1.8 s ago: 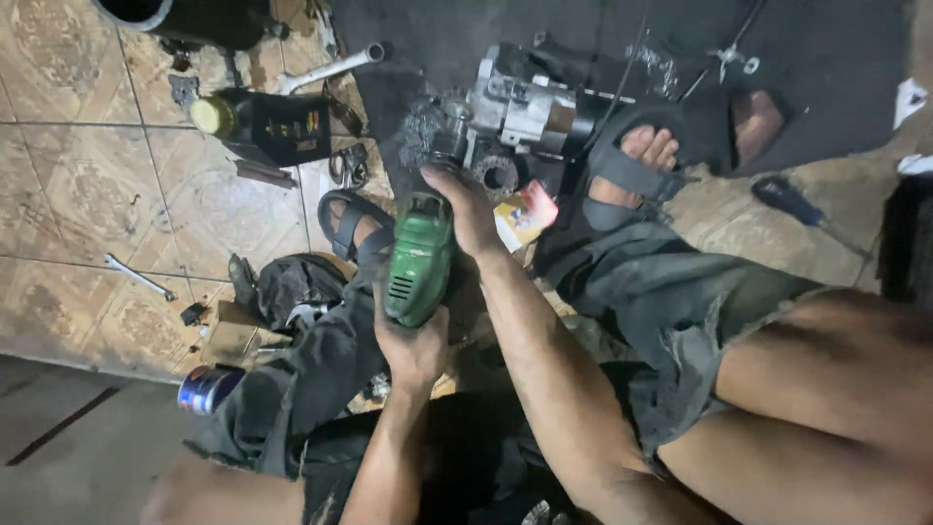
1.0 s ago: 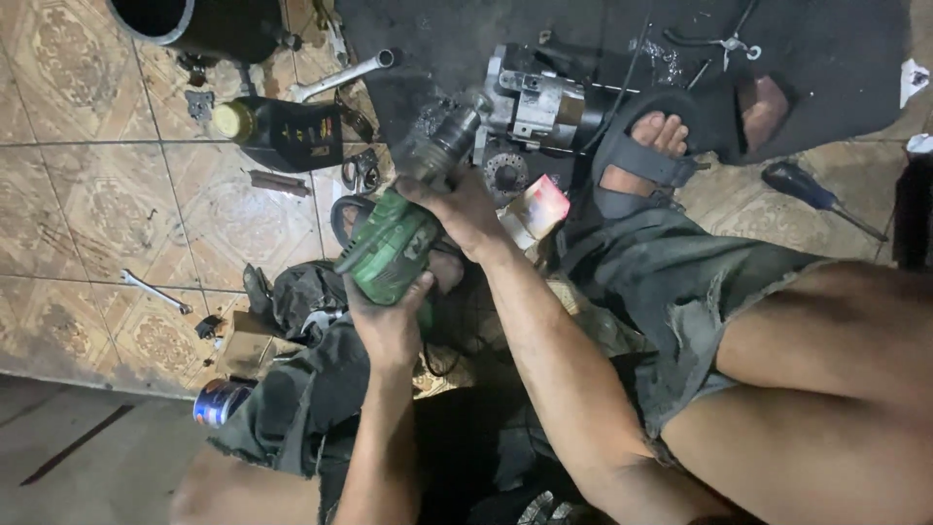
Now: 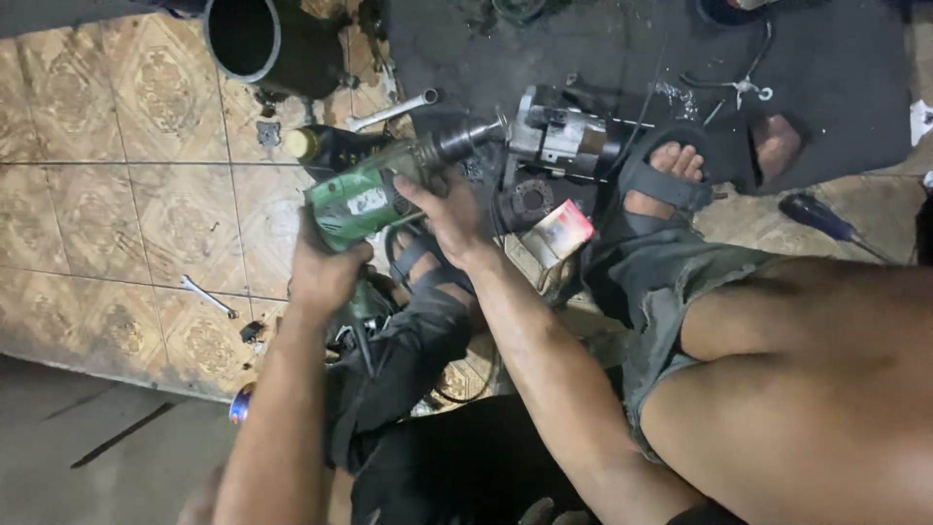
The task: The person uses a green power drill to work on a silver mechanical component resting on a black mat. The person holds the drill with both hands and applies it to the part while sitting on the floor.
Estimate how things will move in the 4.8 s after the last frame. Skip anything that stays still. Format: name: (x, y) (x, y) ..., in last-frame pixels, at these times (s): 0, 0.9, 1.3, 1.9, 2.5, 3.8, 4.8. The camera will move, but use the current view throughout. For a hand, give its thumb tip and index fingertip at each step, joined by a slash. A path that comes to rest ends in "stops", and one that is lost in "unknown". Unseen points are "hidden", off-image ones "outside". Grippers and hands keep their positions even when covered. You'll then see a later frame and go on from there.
green power drill: (376, 194) (416, 193) (413, 194) (413, 197) (409, 197) (469, 243) (449, 251)
left hand: (375, 241)/(335, 194) (413, 235)/(380, 211) (416, 237)/(376, 209) (409, 238)/(377, 211) (410, 236)/(376, 213) (505, 300)/(480, 280) (482, 304)/(459, 290)
right hand: (378, 172)/(407, 163) (410, 162)/(441, 160) (407, 166)/(438, 158) (406, 173)/(438, 163) (408, 172)/(434, 165) (452, 197)/(468, 201) (415, 206)/(452, 200)

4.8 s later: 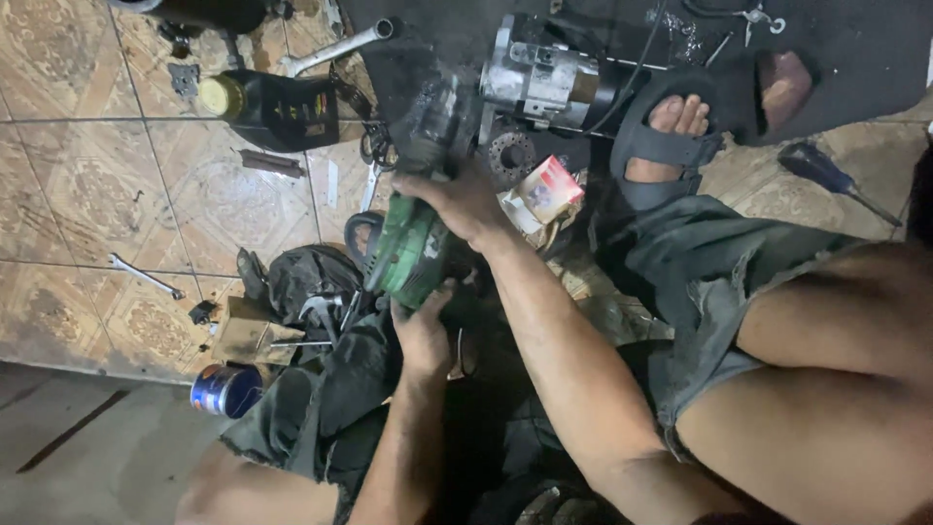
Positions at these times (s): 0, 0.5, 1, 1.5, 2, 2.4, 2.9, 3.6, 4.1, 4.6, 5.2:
green power drill: (414, 226) (452, 221) (452, 221) (445, 224) (438, 229) (433, 236) (439, 234) (438, 247) (441, 248) (440, 247) (438, 257)
left hand: (456, 284)/(429, 268) (494, 278)/(456, 250) (493, 271)/(463, 249) (489, 263)/(457, 245) (484, 275)/(444, 251) (477, 283)/(444, 259) (475, 274)/(428, 252) (479, 274)/(446, 265) (476, 279)/(448, 263) (472, 279)/(443, 261) (478, 287)/(437, 269)
right hand: (367, 178)/(413, 162) (421, 173)/(444, 171) (421, 169)/(444, 174) (418, 171)/(439, 181) (407, 182)/(438, 171) (408, 189)/(436, 178) (397, 186)/(446, 174) (407, 223)/(446, 189) (413, 208)/(444, 183) (412, 211)/(440, 203) (403, 219)/(437, 211)

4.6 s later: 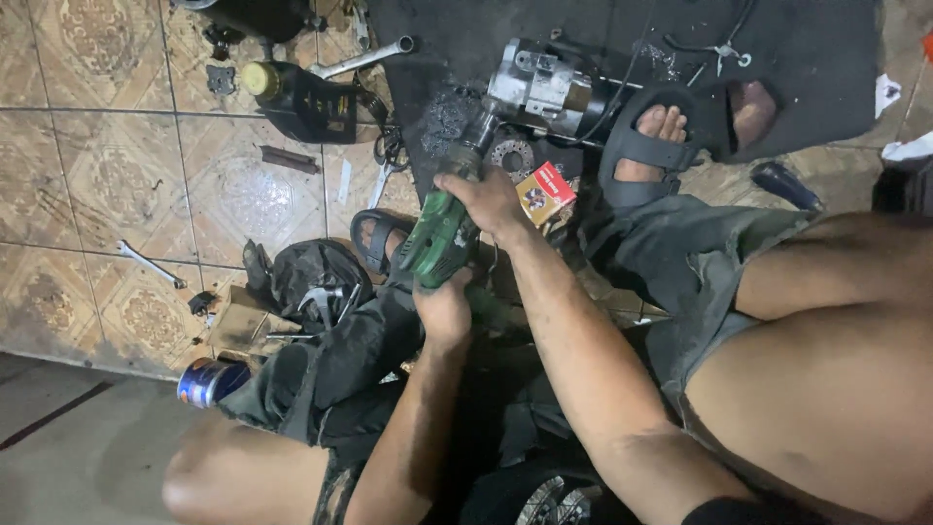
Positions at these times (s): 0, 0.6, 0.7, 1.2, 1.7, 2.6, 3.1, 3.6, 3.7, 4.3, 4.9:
green power drill: (445, 225) (442, 233) (438, 230) (436, 236) (439, 237) (445, 229) (460, 210) (450, 213) (448, 215) (444, 209) (444, 233)
left hand: (472, 256)/(445, 243) (477, 261)/(440, 248) (473, 264)/(441, 251) (481, 267)/(449, 256) (480, 274)/(446, 261) (484, 259)/(453, 250) (493, 243)/(477, 238) (471, 241)/(450, 234) (467, 253)/(447, 251) (476, 266)/(485, 249) (487, 262)/(456, 251)
right hand: (423, 183)/(447, 186) (415, 190)/(443, 195) (417, 184)/(443, 190) (420, 185)/(442, 193) (420, 190)/(444, 197) (425, 187)/(449, 187) (432, 170)/(475, 169) (437, 161)/(468, 164) (437, 167)/(472, 164) (455, 179)/(465, 157) (412, 193)/(461, 152)

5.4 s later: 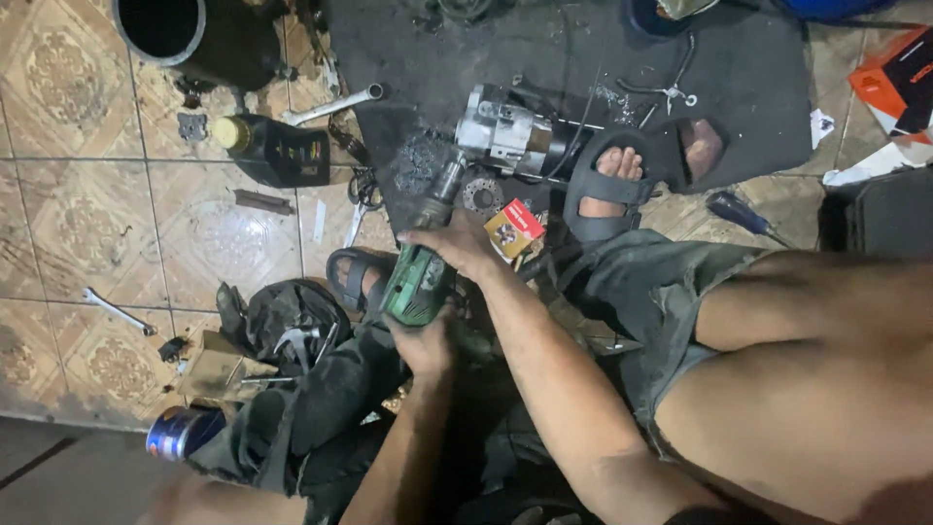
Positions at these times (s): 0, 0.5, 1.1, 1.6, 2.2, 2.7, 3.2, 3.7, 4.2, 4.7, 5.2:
left hand: (460, 304)/(401, 297) (452, 302)/(401, 298) (379, 319)/(399, 300) (461, 297)/(399, 290) (459, 300)/(395, 294) (457, 310)/(405, 302) (409, 307)/(398, 311) (418, 293)/(408, 289) (428, 299)/(406, 298) (437, 306)/(404, 303) (443, 313)/(402, 307)
right hand: (393, 233)/(426, 227) (390, 232)/(426, 230) (390, 238)/(425, 242) (387, 231)/(423, 231) (386, 237)/(426, 237) (384, 236)/(429, 228) (399, 228)/(432, 249) stops

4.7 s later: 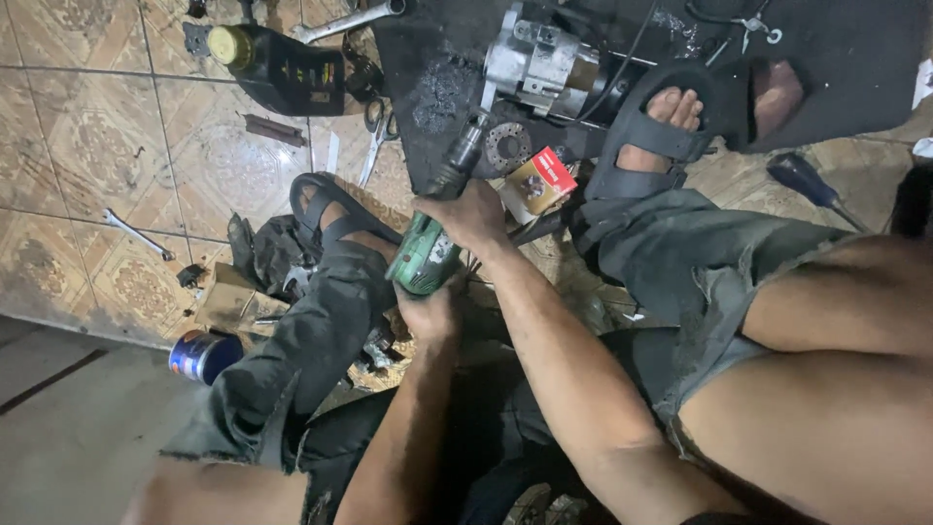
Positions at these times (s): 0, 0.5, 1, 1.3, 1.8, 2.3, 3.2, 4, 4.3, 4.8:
green power drill: (432, 238) (430, 237) (430, 223) (431, 201) (434, 190) (436, 209) (482, 213) (473, 215) (450, 274) (501, 222)
left hand: (447, 260)/(414, 254) (454, 267)/(412, 257) (468, 258)/(422, 242) (475, 243)/(416, 222) (480, 233)/(437, 211) (477, 249)/(432, 229) (505, 271)/(454, 221) (497, 266)/(444, 206) (484, 318)/(424, 255) (509, 287)/(465, 206)
right hand: (400, 195)/(444, 198) (405, 193)/(444, 197) (401, 178)/(438, 191) (408, 149)/(449, 161) (411, 139)/(443, 158) (402, 155)/(434, 159) (463, 149)/(486, 143) (449, 154)/(483, 149) (428, 225)/(455, 209) (489, 169)/(500, 163)

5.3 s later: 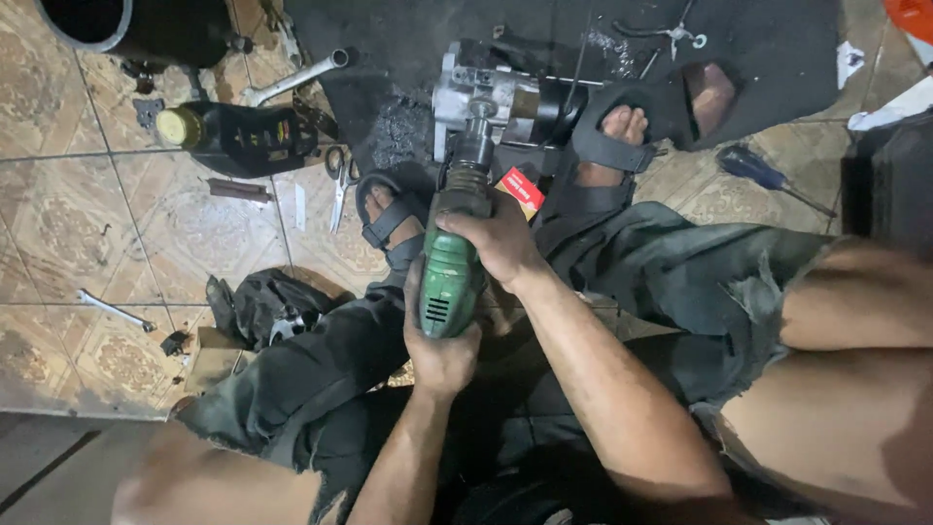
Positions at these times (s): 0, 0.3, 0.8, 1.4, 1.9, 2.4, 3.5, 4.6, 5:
green power drill: (453, 262) (456, 262) (460, 260) (449, 263) (446, 266) (459, 255) (452, 260) (434, 276) (446, 278)
right hand: (423, 221)/(434, 213) (430, 216)/(442, 206) (439, 213)/(452, 205) (421, 221)/(435, 214) (420, 229)/(435, 216) (441, 214)/(452, 204) (429, 221)/(438, 209) (406, 239)/(422, 229) (417, 236)/(433, 228)

